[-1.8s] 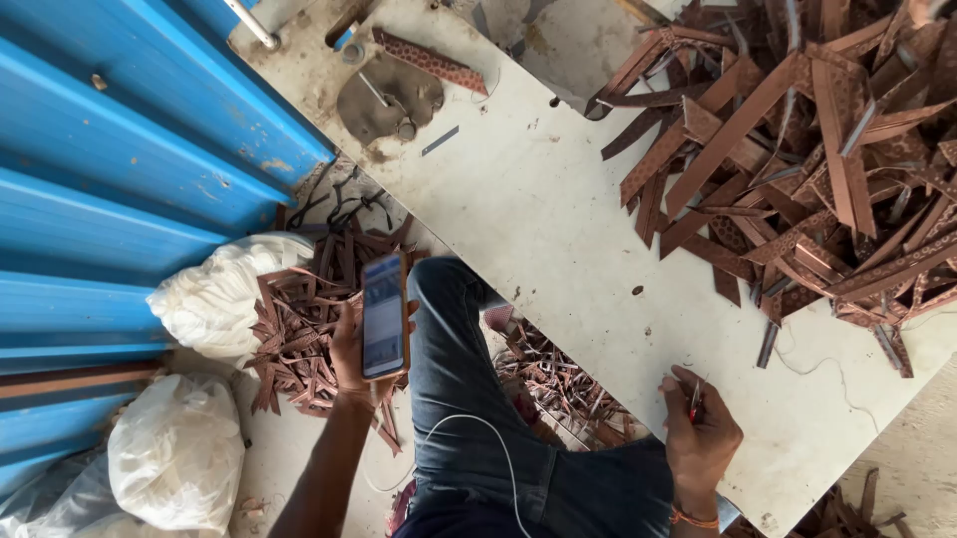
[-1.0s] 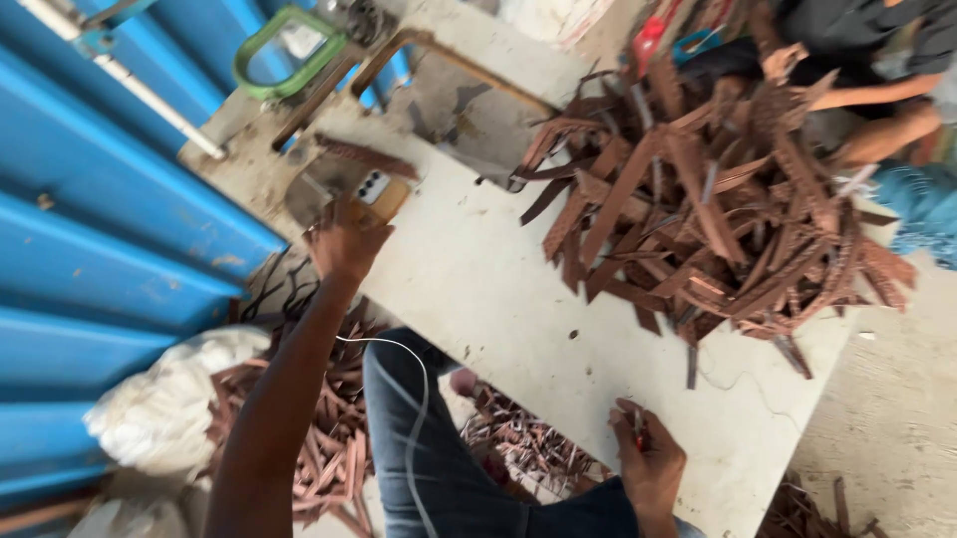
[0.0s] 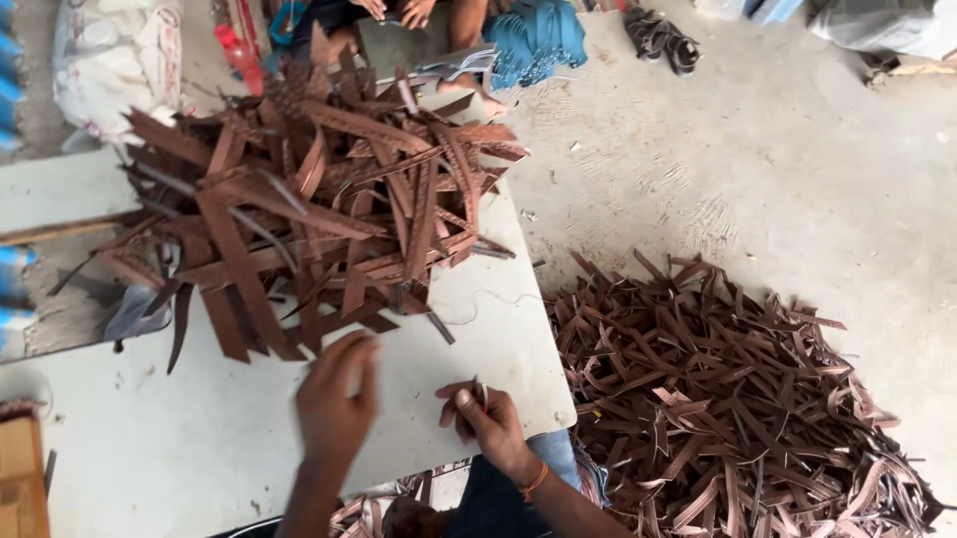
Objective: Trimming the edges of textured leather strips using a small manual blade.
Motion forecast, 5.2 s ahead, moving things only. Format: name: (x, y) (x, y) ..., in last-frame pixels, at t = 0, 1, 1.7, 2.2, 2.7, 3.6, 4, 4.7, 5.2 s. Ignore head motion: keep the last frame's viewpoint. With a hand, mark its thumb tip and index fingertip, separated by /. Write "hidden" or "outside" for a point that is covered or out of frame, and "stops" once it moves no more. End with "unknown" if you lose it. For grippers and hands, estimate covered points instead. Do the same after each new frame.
red-handled thread snips: (478, 398) (522, 403) (415, 391) (454, 395) (431, 417) (449, 408) (438, 407) (437, 402) (432, 400)
brown leather sandal strap: hidden (414, 389) (379, 368) (417, 379) (406, 379) (414, 379) stops
left hand: (372, 356)/(369, 344) (363, 395)/(380, 380) (386, 424)/(375, 397) (412, 421)/(422, 390) (417, 427)/(400, 390) (409, 399)/(411, 396) (405, 395)/(407, 389) stops
right hand: (462, 392)/(441, 398) (520, 379)/(487, 394) (425, 395)/(418, 379) (444, 391)/(441, 365) (408, 425)/(422, 419) (446, 405)/(438, 386) (441, 406)/(425, 389) (441, 403)/(435, 390) (438, 399)/(432, 393)

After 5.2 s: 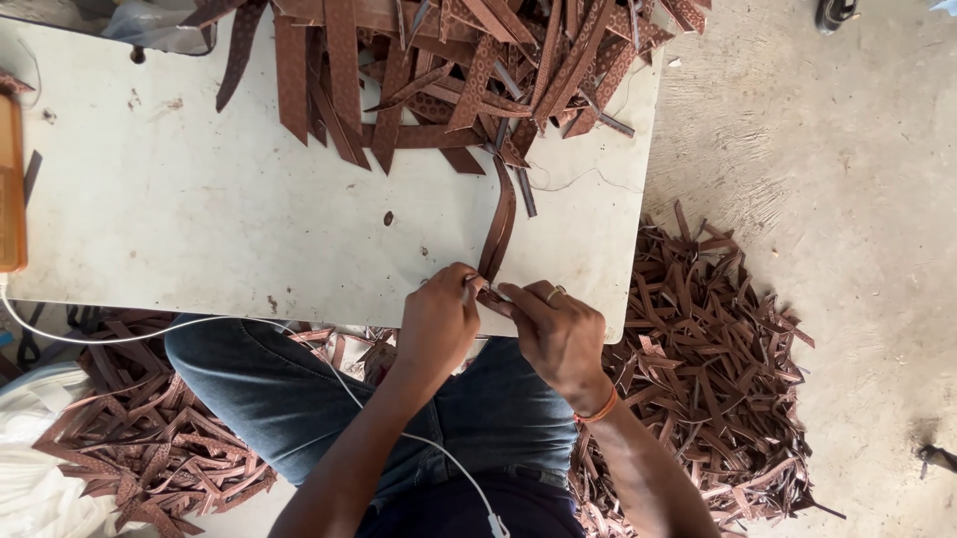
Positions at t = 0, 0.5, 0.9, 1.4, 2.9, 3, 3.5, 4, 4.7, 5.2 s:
red-handled thread snips: (505, 300) (508, 297) (503, 296) (504, 297) (509, 296) (505, 295) (498, 293) (514, 324) (498, 311) (481, 296)
brown leather sandal strap: (490, 265) (491, 264) (490, 263) (491, 264) (487, 265) (486, 263) (488, 264) (473, 269) stops
left hand: (476, 286)/(473, 279) (483, 285)/(475, 282) (483, 285)/(475, 282) (485, 288)/(477, 284) (467, 281)/(471, 283) (467, 282)/(471, 284) (462, 291)/(465, 280) (456, 287)/(456, 281) stops
right hand: (513, 302)/(508, 293) (512, 300)/(510, 285) (513, 301)/(507, 286) (511, 300)/(508, 286) (514, 299)/(507, 287) (513, 299)/(505, 285) (502, 288)/(500, 284) (493, 315)/(503, 281) (489, 312)/(505, 291) (478, 303)/(485, 289)

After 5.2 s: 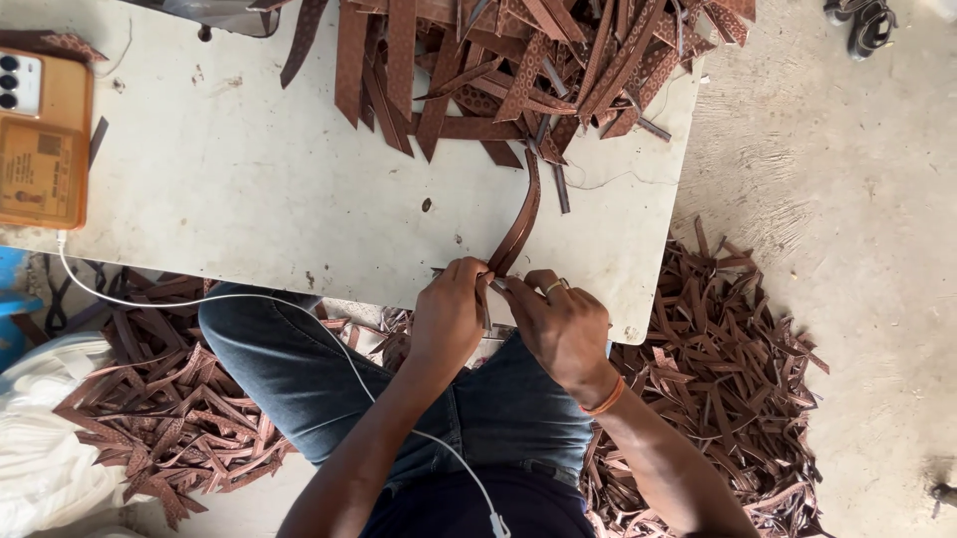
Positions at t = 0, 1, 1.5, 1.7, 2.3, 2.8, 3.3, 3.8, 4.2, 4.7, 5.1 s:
red-handled thread snips: (508, 288) (504, 284) (506, 285) (503, 286) (501, 284) (499, 277) (512, 318) (536, 345) (414, 455) (662, 128) (748, 227)
brown leather sandal strap: (502, 260) (496, 257) (495, 259) (494, 258) (495, 259) (492, 254) (499, 282) (513, 305) (345, 392) hidden hidden
brown leather sandal strap: hidden hidden hidden hidden hidden hidden hidden hidden hidden (654, 89) (742, 147)
left hand: (490, 276)/(482, 275) (480, 277)/(474, 274) (468, 271)/(463, 270) (470, 271)/(463, 268) (464, 271)/(460, 270) (471, 280)/(465, 276) (450, 280)/(451, 277) (328, 347)/(326, 336) (424, 357)/(424, 342) (447, 352)/(441, 332) (451, 351)/(449, 332)
right hand: (506, 294)/(513, 281) (504, 289)/(511, 279) (506, 283)/(511, 278) (508, 290)/(509, 279) (497, 292)/(503, 283) (491, 281)/(505, 277) (503, 311)/(515, 290) (555, 341)/(533, 334) (437, 428)/(396, 405) (646, 114)/(668, 104) (704, 214)/(700, 195)

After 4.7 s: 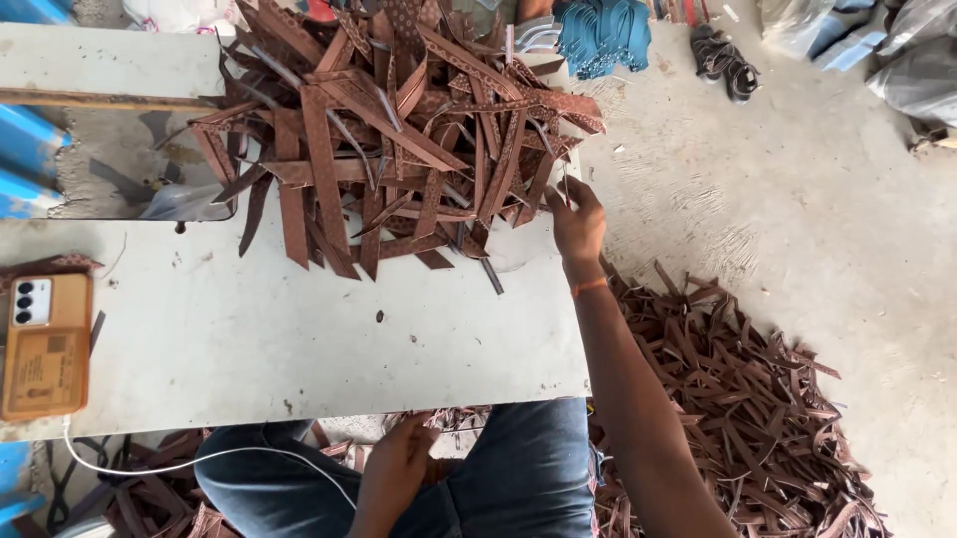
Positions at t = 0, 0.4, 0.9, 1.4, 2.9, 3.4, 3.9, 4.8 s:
red-handled thread snips: (567, 194) (644, 260) (484, 411) (513, 357) (470, 356) (473, 357) (475, 350) (467, 352)
brown leather sandal strap: (550, 167) (615, 199) (431, 338) (449, 352) (458, 334) (462, 335) (453, 334) (452, 332)
left hand: (433, 435)/(425, 417) (431, 432)/(428, 415) (417, 359)/(428, 341) (436, 373)/(431, 363) (447, 347)/(447, 344) (451, 349)/(451, 344) (440, 345)/(439, 344) (442, 348)/(439, 346)
right hand: (549, 188)/(566, 175) (606, 258)/(598, 244) (488, 405)/(464, 382) (502, 355)/(502, 330) (476, 363)/(478, 340) (480, 361)/(477, 345) (477, 353)/(476, 338) (476, 357)/(471, 345)

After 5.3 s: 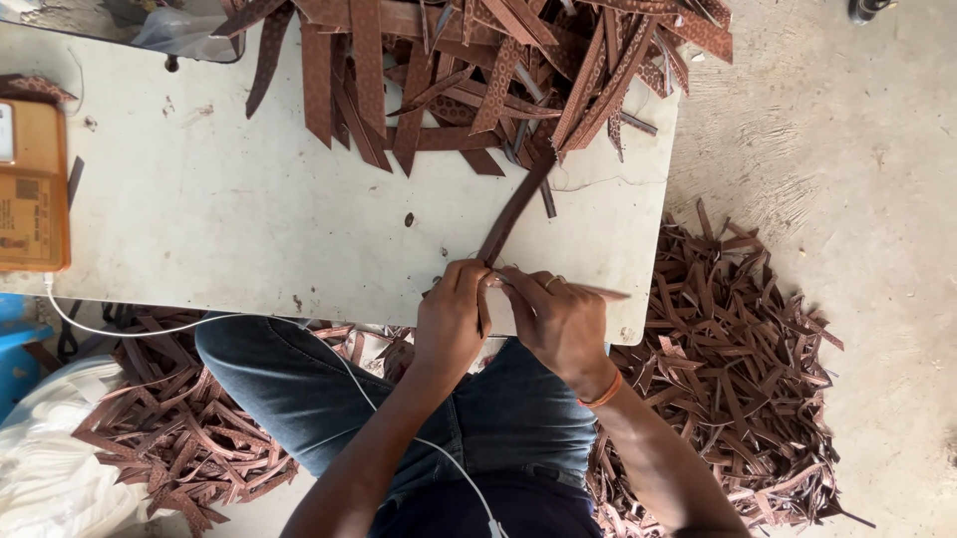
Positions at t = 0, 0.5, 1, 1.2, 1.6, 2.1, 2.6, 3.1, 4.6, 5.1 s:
red-handled thread snips: (508, 284) (513, 284) (524, 294) (526, 299) (532, 301) (536, 300) (534, 300) (532, 298) (531, 298) (529, 287)
brown leather sandal strap: (492, 256) (496, 259) (502, 274) (500, 277) (505, 278) (507, 277) (504, 278) (504, 277) (507, 274) (505, 266)
left hand: (485, 279)/(483, 274) (478, 270)/(478, 268) (492, 300)/(484, 291) (489, 300)/(481, 283) (490, 302)/(484, 285) (492, 301)/(484, 287) (493, 303)/(483, 289) (496, 299)/(486, 290) (495, 287)/(488, 282) (494, 285)/(485, 286)
right hand: (508, 286)/(509, 271) (517, 287)/(515, 270) (529, 294)/(526, 280) (529, 300)/(526, 284) (527, 300)/(530, 283) (527, 298)/(531, 287) (525, 299)/(526, 286) (523, 297)/(525, 284) (525, 298)/(526, 285) (518, 283)/(521, 279)

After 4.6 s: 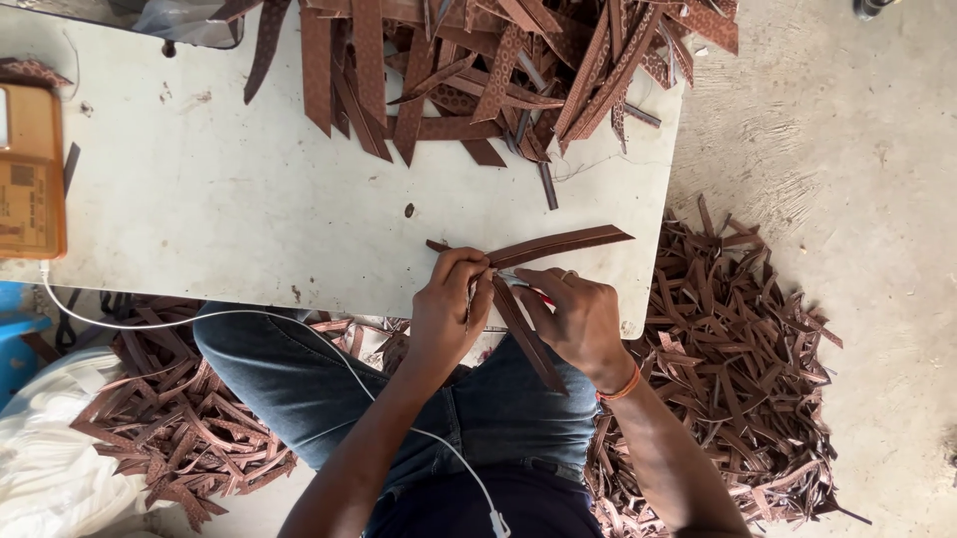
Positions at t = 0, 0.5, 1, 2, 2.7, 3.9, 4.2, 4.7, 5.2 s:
red-handled thread snips: (526, 288) (524, 277) (552, 312) (572, 272) (563, 266) (591, 264) (564, 325) (544, 316) (534, 307)
brown leather sandal strap: (502, 265) (501, 256) (500, 259) (542, 263) (543, 264) (517, 281) (510, 279) stops
left hand: (490, 278)/(483, 273) (490, 275)/(481, 276) (488, 267)/(483, 264) (515, 298)/(508, 283) (518, 297)/(510, 279) (499, 282)/(493, 290) (500, 289)/(490, 294) (500, 286)/(491, 284) (496, 284)/(491, 283)
right hand: (521, 288)/(521, 275) (514, 273)/(516, 270) (530, 316)/(550, 297) (554, 254)/(531, 240) (540, 255)/(521, 242) (567, 255)/(550, 240) (535, 312)/(544, 284) (526, 304)/(536, 292) (521, 300)/(527, 291)

